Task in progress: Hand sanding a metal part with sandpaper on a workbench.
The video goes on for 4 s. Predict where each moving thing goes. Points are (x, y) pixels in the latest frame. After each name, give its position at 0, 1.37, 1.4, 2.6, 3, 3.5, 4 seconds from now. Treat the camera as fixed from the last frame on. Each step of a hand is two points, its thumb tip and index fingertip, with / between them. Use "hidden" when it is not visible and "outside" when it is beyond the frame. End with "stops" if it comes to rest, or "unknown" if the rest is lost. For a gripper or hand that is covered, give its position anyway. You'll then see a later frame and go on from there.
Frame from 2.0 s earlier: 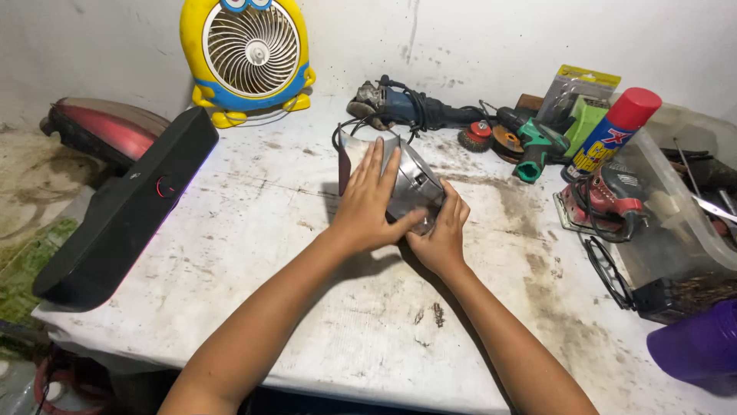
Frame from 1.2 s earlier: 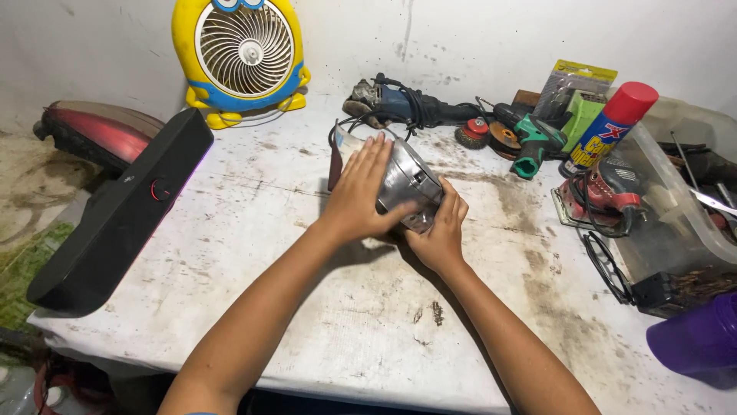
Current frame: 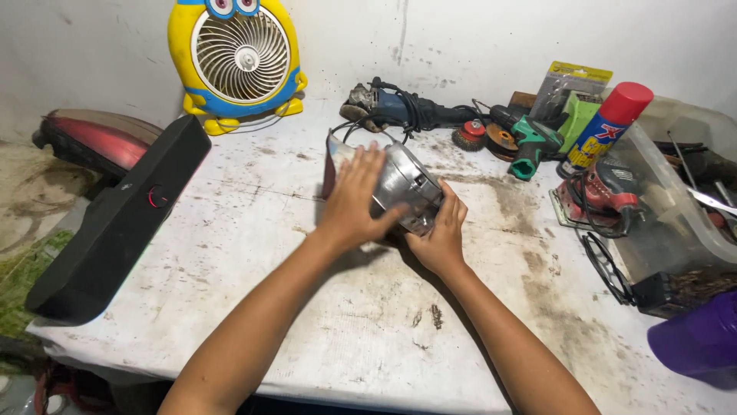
maroon sandpaper sheet: (347, 167) (368, 164) (375, 174) (359, 166) (363, 170) (352, 160) (351, 164)
left hand: (411, 215)/(387, 151) (421, 237)/(417, 169) (422, 244)/(421, 176) (413, 241)/(401, 164) (413, 239)/(407, 169) (400, 205)/(392, 152) (404, 209)/(388, 151)

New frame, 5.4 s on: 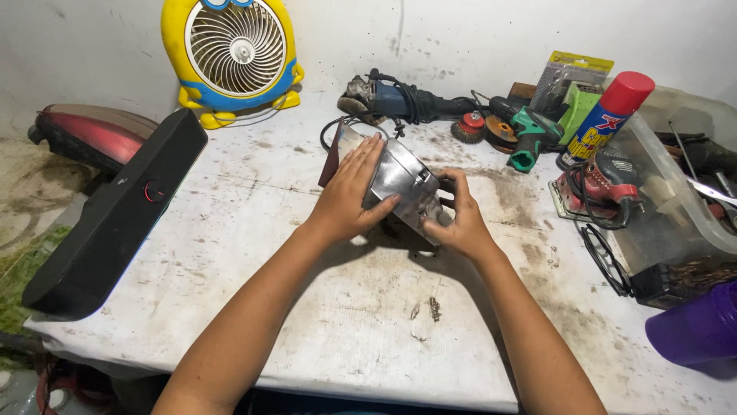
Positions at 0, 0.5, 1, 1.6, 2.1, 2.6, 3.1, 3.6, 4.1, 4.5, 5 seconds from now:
maroon sandpaper sheet: (348, 156) (371, 168) (349, 155) (370, 167) (354, 151) (363, 164) (354, 150) (363, 161) (360, 159) (354, 155) (337, 157)
left hand: (399, 200)/(384, 142) (422, 251)/(416, 173) (400, 214)/(390, 147) (416, 241)/(417, 176) (412, 210)/(405, 149) (414, 238)/(411, 168) (406, 210)/(401, 147) (414, 242)/(414, 169) (409, 229)/(410, 168) (403, 220)/(401, 159) (390, 206)/(381, 147)
right hand: (421, 221)/(441, 177) (406, 229)/(434, 171) (396, 231)/(428, 171) (393, 236)/(431, 168) (396, 220)/(433, 168) (412, 229)/(436, 169) (408, 230)/(434, 168) (408, 236)/(430, 170) (407, 234)/(429, 172) (405, 231)/(430, 169) (411, 232)/(431, 167)

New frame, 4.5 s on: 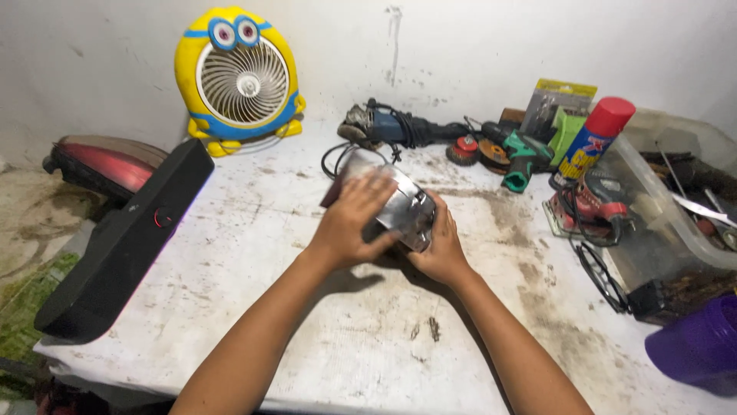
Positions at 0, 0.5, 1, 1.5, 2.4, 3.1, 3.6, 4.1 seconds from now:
maroon sandpaper sheet: (354, 180) (338, 181) (363, 189) (368, 192) (369, 187) (365, 184) (340, 176) (347, 181)
left hand: (401, 240)/(398, 183) (388, 227)/(379, 172) (410, 253)/(410, 195) (415, 258)/(416, 201) (412, 247)/(416, 201) (406, 253)/(410, 200) (388, 230)/(386, 177) (401, 240)/(392, 180)

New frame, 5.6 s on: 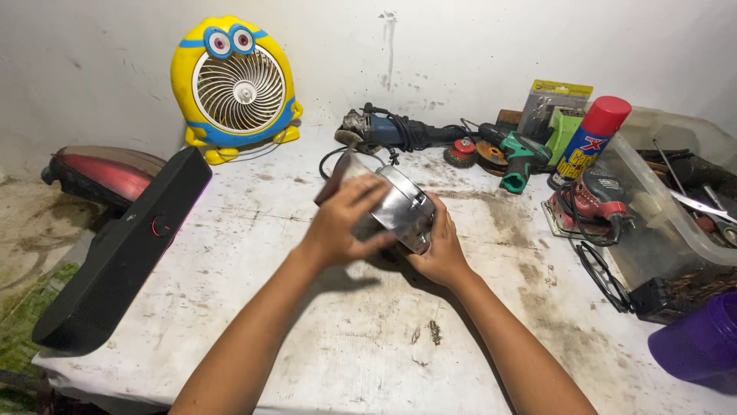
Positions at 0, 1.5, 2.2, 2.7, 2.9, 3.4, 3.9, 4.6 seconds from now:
maroon sandpaper sheet: (346, 180) (345, 177) (333, 171) (351, 184) (340, 180) (354, 182) (338, 179) (343, 184)
left hand: (394, 242)/(390, 189) (396, 233)/(394, 190) (385, 221)/(381, 176) (403, 249)/(402, 198) (391, 234)/(387, 183) (400, 247)/(402, 199) (392, 246)/(386, 180) (404, 257)/(390, 180)

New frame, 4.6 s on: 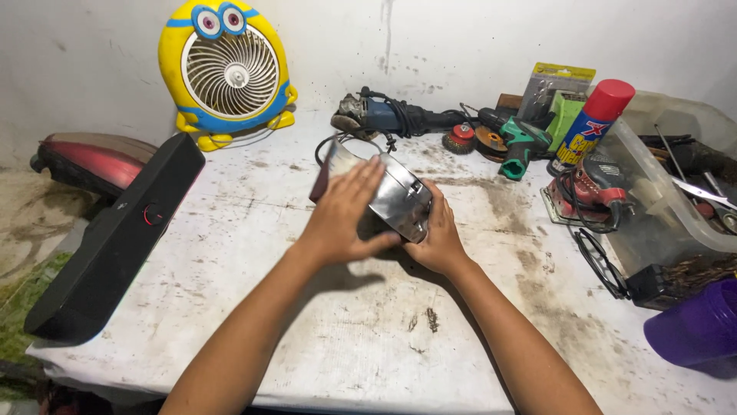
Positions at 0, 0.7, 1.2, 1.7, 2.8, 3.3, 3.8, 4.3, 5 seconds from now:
maroon sandpaper sheet: (339, 172) (344, 171) (356, 173) (352, 173) (346, 170) (352, 171) (347, 161) (353, 168) (340, 168)
left hand: (401, 246)/(387, 167) (409, 250)/(395, 170) (406, 242)/(404, 189) (412, 241)/(406, 186) (393, 222)/(392, 178) (406, 247)/(402, 182) (404, 233)/(397, 169) (410, 238)/(403, 173) (401, 242)/(387, 165)

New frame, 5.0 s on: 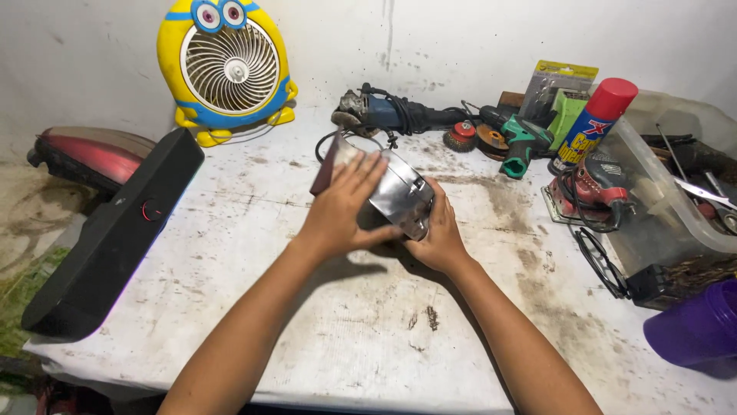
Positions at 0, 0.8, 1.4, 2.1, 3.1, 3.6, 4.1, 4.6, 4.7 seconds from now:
maroon sandpaper sheet: (341, 165) (355, 169) (357, 172) (355, 162) (354, 160) (339, 163) (363, 171) (339, 163) (350, 169)
left hand: (402, 240)/(388, 162) (406, 240)/(406, 181) (409, 247)/(409, 188) (404, 235)/(405, 178) (408, 238)/(410, 179) (385, 206)/(388, 165) (401, 233)/(408, 187) (375, 216)/(387, 171) (366, 224)/(396, 181)

